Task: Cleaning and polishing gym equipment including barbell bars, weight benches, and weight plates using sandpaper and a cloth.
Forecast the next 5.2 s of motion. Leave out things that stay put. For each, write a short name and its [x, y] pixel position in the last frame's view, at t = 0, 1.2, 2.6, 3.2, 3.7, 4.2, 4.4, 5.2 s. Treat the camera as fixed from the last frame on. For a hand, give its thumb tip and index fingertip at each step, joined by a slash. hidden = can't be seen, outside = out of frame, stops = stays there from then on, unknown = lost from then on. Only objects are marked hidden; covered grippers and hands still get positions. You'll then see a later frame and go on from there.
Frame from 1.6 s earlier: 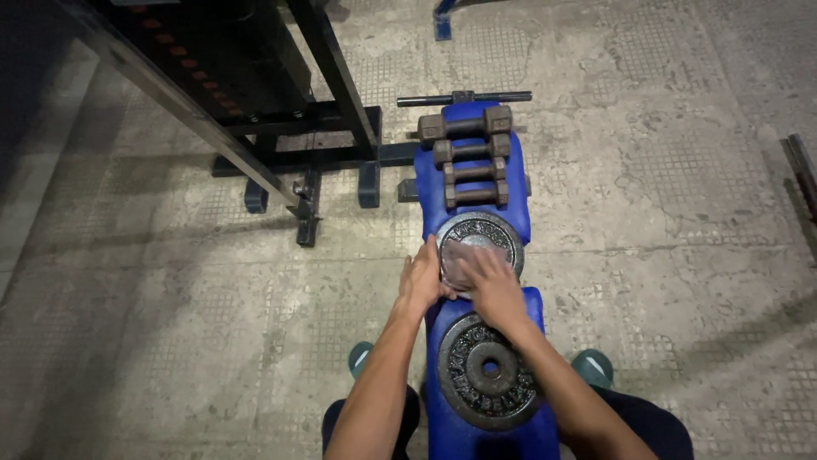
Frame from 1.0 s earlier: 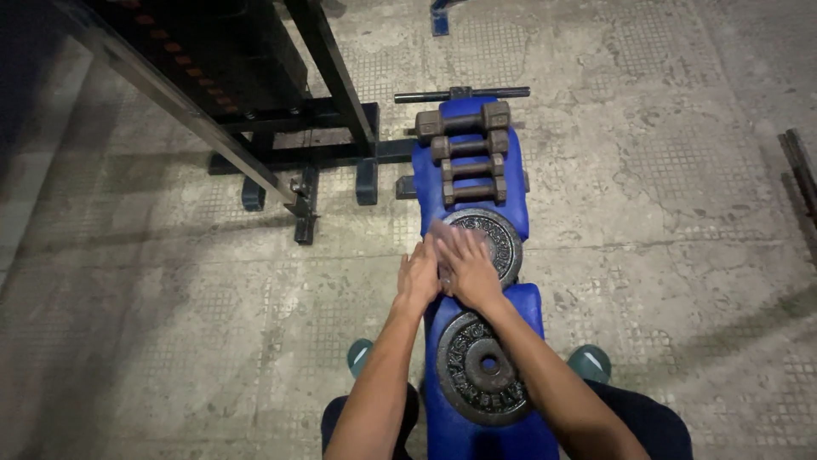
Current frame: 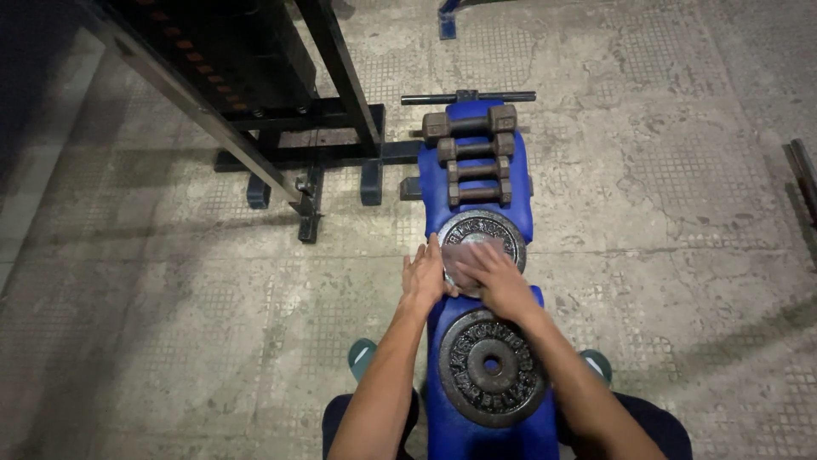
brown cleaning cloth: [465, 263] [498, 249] [462, 251] [492, 267] [465, 256] [480, 230] [501, 226] [493, 244]
right hand: [481, 286]/[460, 263] [511, 273]/[492, 245] [463, 279]/[444, 256] [513, 284]/[484, 273] [474, 268]/[455, 250] [484, 253]/[474, 224] [498, 249]/[503, 215] [499, 272]/[491, 239]

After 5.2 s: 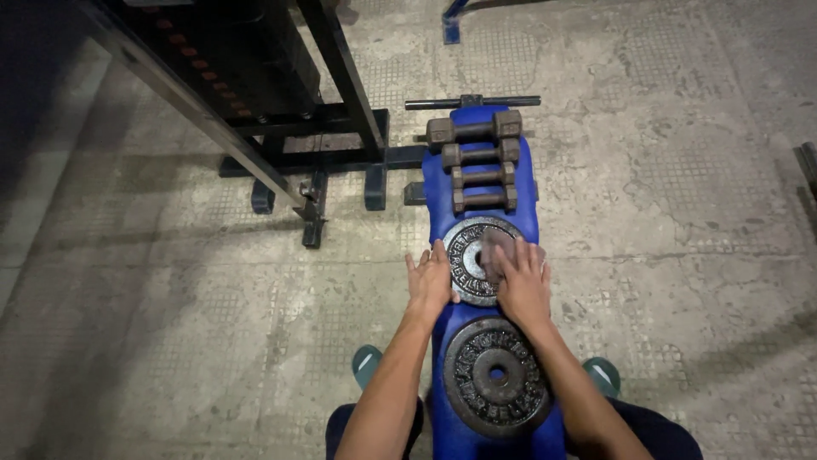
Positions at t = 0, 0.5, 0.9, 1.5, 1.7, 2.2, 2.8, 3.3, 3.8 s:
brown cleaning cloth: [498, 253] [461, 246] [503, 249] [470, 271] [488, 268] [469, 271] [483, 239] [511, 245] [517, 244]
left hand: [455, 301]/[435, 240] [446, 285]/[435, 241] [453, 304]/[434, 242] [451, 303]/[433, 242] [453, 301]/[434, 241] [442, 281]/[432, 240] [454, 302]/[434, 241] [467, 290]/[438, 240] [459, 272]/[436, 236]
right hand: [504, 282]/[496, 249] [458, 275]/[449, 242] [502, 276]/[497, 241] [481, 297]/[462, 267] [499, 295]/[483, 265] [474, 292]/[456, 266] [481, 267]/[470, 234] [503, 264]/[517, 230] [506, 257]/[520, 231]

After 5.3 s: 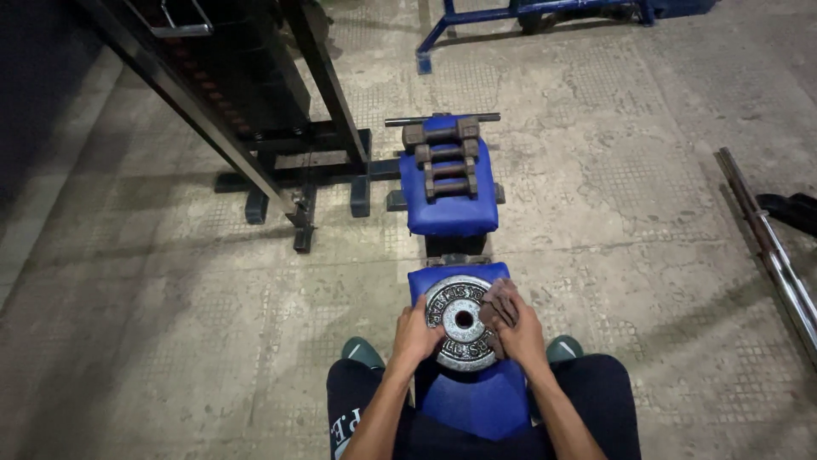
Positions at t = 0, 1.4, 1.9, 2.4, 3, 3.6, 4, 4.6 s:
brown cleaning cloth: [499, 308] [551, 265] [483, 254] [461, 235] [459, 207] [463, 182] [458, 189] [452, 205]
left hand: [443, 327]/[421, 294] [441, 329]/[419, 293] [451, 298]/[437, 271] [460, 240]/[455, 230] [446, 201]/[438, 192] [452, 200]/[453, 170] [454, 202]/[451, 180] [444, 219]/[426, 196]
right hand: [495, 319]/[508, 291] [569, 268]/[569, 241] [486, 272]/[486, 244] [478, 233]/[473, 215] [467, 208]/[471, 202] [461, 195]/[459, 170] [461, 198]/[459, 174] [464, 206]/[457, 188]

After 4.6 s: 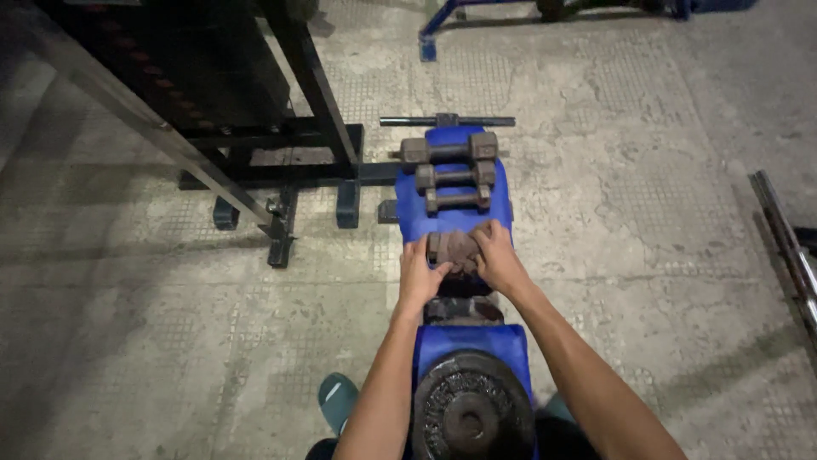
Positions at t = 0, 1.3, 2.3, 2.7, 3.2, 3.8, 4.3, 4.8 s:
brown cleaning cloth: [461, 250] [459, 238] [463, 227] [463, 236] [439, 234] [450, 234] [452, 233] [436, 235]
left hand: [449, 266]/[427, 234] [438, 249]/[428, 221] [443, 251]/[433, 225] [444, 256]/[432, 226] [433, 255]/[424, 230] stops
right hand: [476, 255]/[469, 233] [471, 252]/[463, 225] [476, 240]/[470, 221] [475, 250]/[471, 225] [448, 246]/[435, 229] [457, 249]/[445, 235] [456, 247]/[451, 224] [443, 248]/[441, 232]

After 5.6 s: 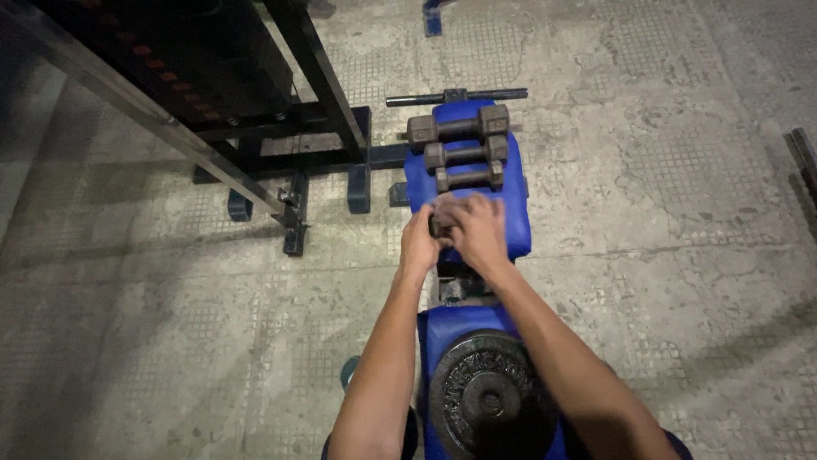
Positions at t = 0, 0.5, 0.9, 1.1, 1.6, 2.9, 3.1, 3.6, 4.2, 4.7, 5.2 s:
brown cleaning cloth: [449, 215] [473, 212] [454, 211] [453, 210] [502, 210] [477, 206] stops
small hex dumbbell: [461, 224] [474, 216] [473, 220] [470, 222] [470, 221] [470, 220] [470, 219] [473, 221] [472, 222] [474, 216] [476, 215]
left hand: [454, 241]/[436, 208] [451, 232]/[447, 199] [448, 236]/[438, 203] [446, 235]/[442, 209] [457, 235]/[445, 208] [457, 231]/[444, 205] [456, 231]/[443, 206] [456, 232]/[446, 202] [455, 234]/[447, 203] [462, 232]/[471, 189] [469, 226]/[465, 193]
right hand: [451, 231]/[443, 210] [484, 222]/[481, 201] [465, 224]/[465, 206] [453, 229]/[450, 204] [516, 220]/[514, 202] [475, 220]/[475, 198] [478, 222]/[476, 198] [473, 227]/[475, 202] [483, 229]/[474, 207] [478, 236]/[482, 189] [490, 233]/[478, 191]

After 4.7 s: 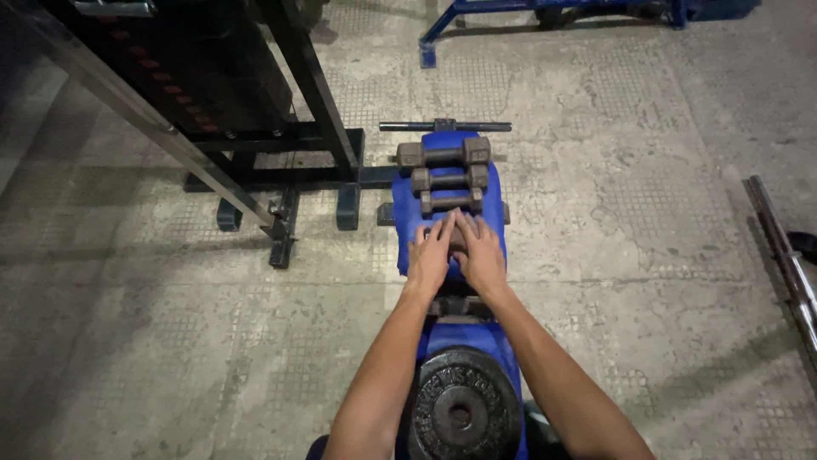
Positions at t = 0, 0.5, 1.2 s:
left hand: [442, 253]/[451, 214] [449, 248]/[446, 218] [464, 270]/[440, 223]

